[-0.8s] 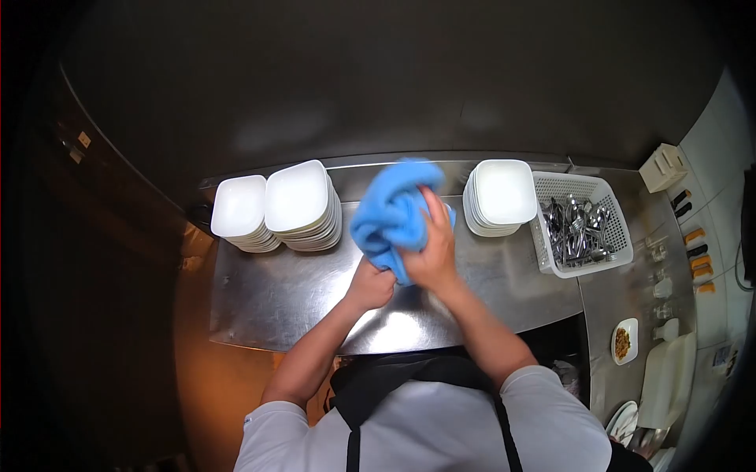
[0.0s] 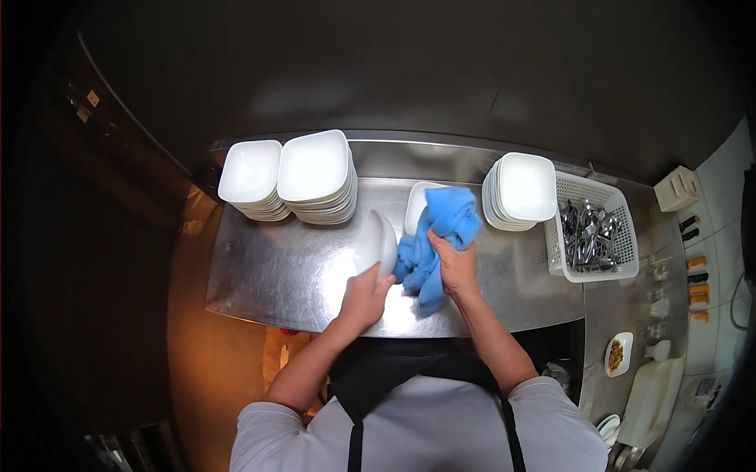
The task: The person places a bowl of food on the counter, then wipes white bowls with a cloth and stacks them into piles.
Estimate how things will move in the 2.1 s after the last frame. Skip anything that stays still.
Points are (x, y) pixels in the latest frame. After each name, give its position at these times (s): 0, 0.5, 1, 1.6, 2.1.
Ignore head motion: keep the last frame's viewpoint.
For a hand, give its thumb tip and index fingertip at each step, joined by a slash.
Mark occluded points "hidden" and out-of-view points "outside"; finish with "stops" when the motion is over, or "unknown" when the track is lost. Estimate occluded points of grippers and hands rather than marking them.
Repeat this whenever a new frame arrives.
blue cloth: (437, 240) (427, 180) (439, 246) (513, 225) (454, 192)
white square bowl: (378, 245) (415, 231) (311, 159) stops
white square bowl: (421, 206) (421, 206) (421, 206) (443, 212) (429, 227)
left hand: (389, 281)/(392, 263) (413, 288)/(419, 274) (316, 199)/(326, 186) (445, 248)/(444, 230) (433, 256)/(401, 217)
right hand: (428, 234)/(433, 222) (438, 195)/(411, 209) (466, 218)/(437, 218) (541, 222)/(527, 208) (431, 220)/(454, 198)

